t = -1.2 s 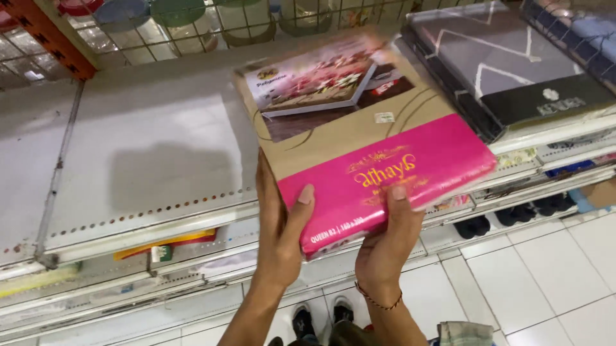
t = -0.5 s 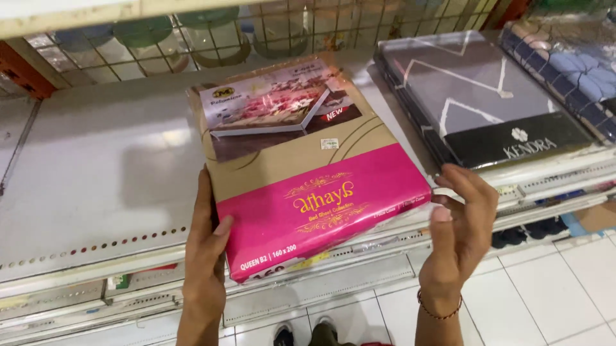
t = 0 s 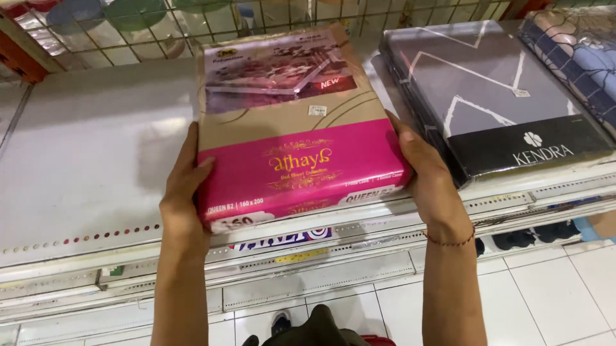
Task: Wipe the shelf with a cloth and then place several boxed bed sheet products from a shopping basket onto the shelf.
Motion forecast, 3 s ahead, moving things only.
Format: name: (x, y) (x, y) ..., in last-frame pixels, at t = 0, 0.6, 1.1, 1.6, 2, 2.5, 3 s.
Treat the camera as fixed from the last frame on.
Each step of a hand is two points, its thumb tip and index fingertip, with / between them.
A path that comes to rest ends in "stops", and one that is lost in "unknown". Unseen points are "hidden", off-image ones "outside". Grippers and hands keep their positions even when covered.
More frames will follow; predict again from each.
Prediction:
pink and tan Athaya bed sheet box: (294, 130) (302, 121) (299, 121) (300, 122) (306, 123) (313, 125) (325, 126)
left hand: (204, 165)/(196, 127) (218, 160)/(210, 126) (216, 158)/(209, 125) (220, 157)/(211, 126) (226, 155)/(219, 124) (230, 155)/(222, 119) (243, 145)/(235, 118)
right hand: (412, 130)/(384, 115) (404, 146)/(391, 107) (406, 142)/(391, 104) (405, 144)/(392, 107) (410, 146)/(396, 111) (414, 136)/(397, 105) (475, 199)/(459, 157)

